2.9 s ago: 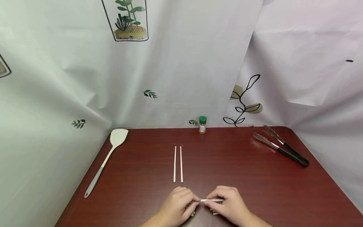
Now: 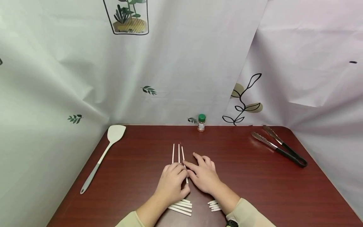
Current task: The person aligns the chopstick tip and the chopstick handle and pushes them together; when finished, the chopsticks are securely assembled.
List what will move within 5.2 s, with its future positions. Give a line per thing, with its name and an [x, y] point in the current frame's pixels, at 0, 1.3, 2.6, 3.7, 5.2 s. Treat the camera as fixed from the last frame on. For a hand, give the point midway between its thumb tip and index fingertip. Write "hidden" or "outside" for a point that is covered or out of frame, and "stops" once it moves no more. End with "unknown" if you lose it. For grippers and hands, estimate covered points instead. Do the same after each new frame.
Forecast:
left hand: [184, 183] [184, 178] [182, 196] [188, 210] [188, 205]
right hand: [183, 167] [184, 168] [208, 195] [211, 209] [210, 202]

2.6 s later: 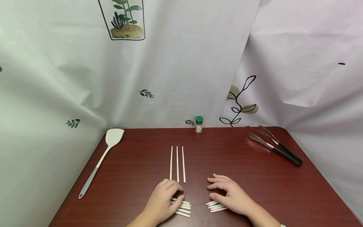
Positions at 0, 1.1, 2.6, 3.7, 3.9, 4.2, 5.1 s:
white chopstick handle: hidden hidden [181, 200] [185, 197] [187, 199] stops
white chopstick tip: hidden hidden [216, 197] [213, 197] [212, 201] stops
left hand: [181, 197] [186, 211] [186, 206] [188, 199] [191, 202] [192, 204] [192, 205]
right hand: [206, 196] [209, 210] [209, 203] [203, 201] [199, 205] stops

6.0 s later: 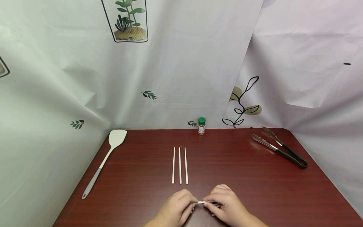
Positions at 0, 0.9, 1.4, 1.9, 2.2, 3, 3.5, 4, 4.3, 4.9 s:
white chopstick handle: [193, 202] [194, 204] [194, 204] [199, 198] [200, 198] [204, 192] [200, 186] [196, 180] [196, 177] [195, 175]
white chopstick tip: [212, 202] [212, 204] [212, 205] [215, 190] [215, 185] [203, 167] [200, 166] [196, 160] [196, 159] [192, 157]
left hand: [195, 206] [196, 209] [197, 209] [195, 203] [197, 209] [206, 203] [200, 196] [196, 189] [195, 185] [194, 183]
right hand: [201, 206] [201, 209] [201, 211] [210, 195] [211, 189] [198, 162] [195, 168] [192, 168] stops

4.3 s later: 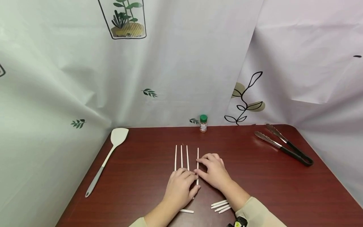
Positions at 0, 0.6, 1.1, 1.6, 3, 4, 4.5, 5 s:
bunch of white chopstick handles: [186, 210] [186, 210] [186, 210] [186, 210] [186, 210] [189, 199] [189, 200] [190, 202]
left hand: [196, 184] [195, 182] [194, 181] [195, 183] [192, 193] [193, 200] stops
right hand: [194, 167] [193, 166] [192, 166] [194, 166] [204, 190] [215, 204] [215, 207] [214, 210]

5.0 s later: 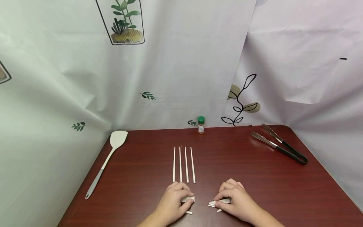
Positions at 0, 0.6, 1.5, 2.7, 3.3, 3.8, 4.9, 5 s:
white chopstick handle: hidden hidden [189, 195] [195, 202] [196, 203] stops
bunch of white chopstick handles: [188, 199] [188, 202] [193, 210] stops
left hand: [191, 202] [192, 206] [194, 197] [200, 207] stops

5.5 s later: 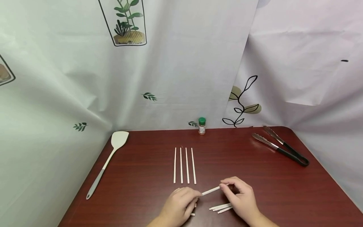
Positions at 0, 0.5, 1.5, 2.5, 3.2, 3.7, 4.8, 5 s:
white chopstick handle: [202, 194] [208, 198] [210, 189] [206, 182] [203, 177] [201, 174] stops
white chopstick tip: [220, 187] [220, 179] [208, 168] [204, 162] [201, 159] [199, 157] stops
left hand: [199, 201] [206, 215] [213, 200] [207, 190] [204, 188] [204, 186] stops
right hand: [220, 187] [220, 174] [204, 165] [201, 167] [199, 168] stops

